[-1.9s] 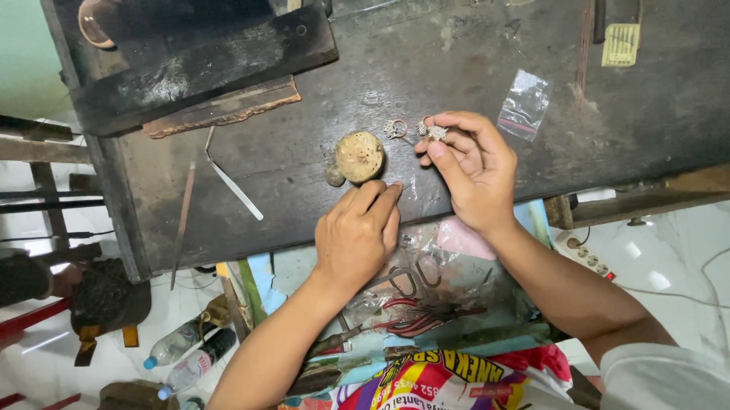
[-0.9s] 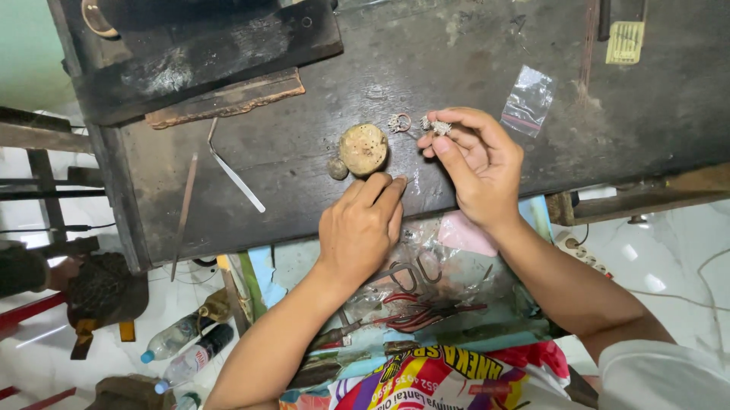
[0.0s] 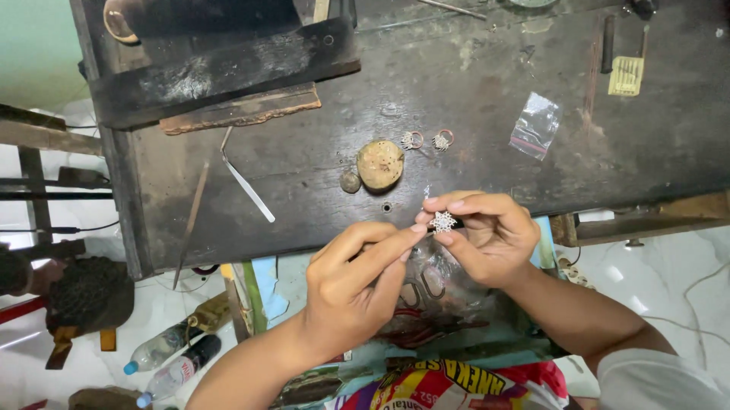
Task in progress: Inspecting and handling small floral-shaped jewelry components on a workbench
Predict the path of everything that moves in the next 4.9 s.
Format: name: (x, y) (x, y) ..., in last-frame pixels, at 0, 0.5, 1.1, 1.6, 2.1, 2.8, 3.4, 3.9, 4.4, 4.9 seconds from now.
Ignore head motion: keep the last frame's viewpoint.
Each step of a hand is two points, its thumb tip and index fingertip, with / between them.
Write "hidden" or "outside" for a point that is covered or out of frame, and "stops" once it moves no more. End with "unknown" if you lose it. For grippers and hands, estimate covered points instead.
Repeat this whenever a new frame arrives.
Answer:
floral cluster ring: (443, 222) (438, 227) (438, 226) (468, 137) (452, 142) (455, 143) (454, 150) stops
floral cluster ring: (411, 140) (411, 140) (411, 140) (411, 140) (411, 140) (411, 140) (411, 140) (413, 157) (428, 236) (429, 239)
left hand: (399, 255)/(417, 235) (395, 259)/(419, 232) (391, 254)/(415, 227) (374, 240)/(388, 216) (364, 231)/(375, 208) (365, 233)/(379, 207) (357, 233)/(371, 206) (357, 231)/(378, 217) (381, 269)/(405, 245) (381, 271)/(406, 244)
right hand: (442, 239)/(459, 209) (439, 239)/(452, 214) (438, 241)/(451, 216) (464, 156)/(485, 130) (456, 159)/(468, 134) (460, 156)/(467, 131) (457, 167)/(462, 134) (410, 167)/(412, 147) (427, 247)/(431, 223) (425, 249)/(426, 225)

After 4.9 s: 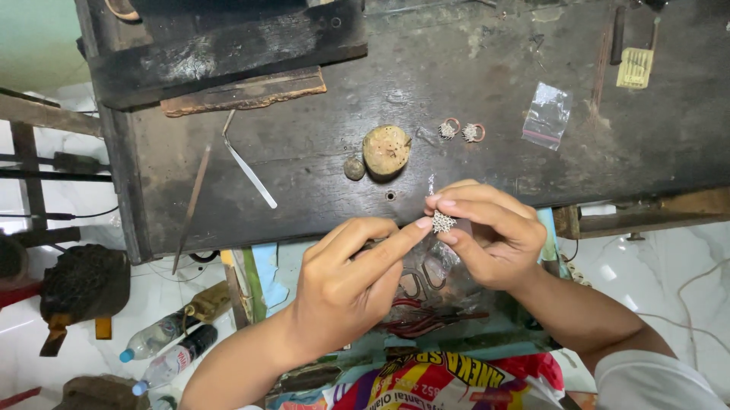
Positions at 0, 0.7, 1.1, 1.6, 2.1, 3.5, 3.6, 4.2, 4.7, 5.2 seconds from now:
left hand: (395, 253)/(424, 224) (396, 251)/(422, 222) (398, 252)/(421, 221) (390, 248)/(414, 221) (390, 247)/(413, 225) (400, 248)/(424, 222) (399, 248)/(425, 223) (405, 246)/(424, 227) stops
right hand: (438, 232)/(440, 208) (433, 233)/(438, 208) (433, 234)/(437, 209) (433, 234)/(434, 203) (432, 237)/(434, 205) (438, 239)/(437, 208) (440, 238)/(440, 204) (441, 240)/(456, 218) (438, 241)/(459, 220) (437, 241)/(455, 227)

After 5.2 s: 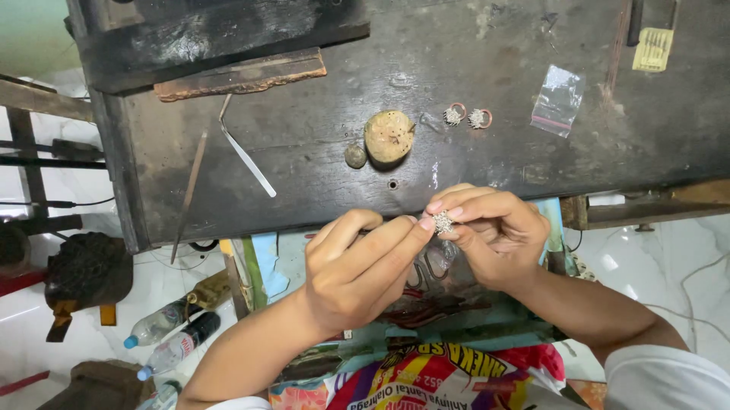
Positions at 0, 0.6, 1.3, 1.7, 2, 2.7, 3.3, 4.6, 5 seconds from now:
floral cluster ring: (443, 222) (445, 222) (441, 226) (438, 221) (449, 193) (489, 149) (473, 136) (456, 133) (455, 134)
left hand: (412, 240)/(429, 221) (412, 235)/(430, 223) (411, 239)/(425, 231) (404, 237)/(418, 232) (369, 213)/(380, 194) (335, 178)/(355, 164) (399, 206)/(420, 192) (419, 189)/(429, 178) (419, 190)/(429, 178)
right hand: (442, 234)/(461, 219) (445, 232)/(464, 219) (442, 234)/(460, 221) (437, 232)/(456, 218) (448, 206)/(469, 184) (491, 157)/(512, 143) (473, 144)/(491, 130) (457, 139)/(470, 125) (455, 140)/(469, 125)

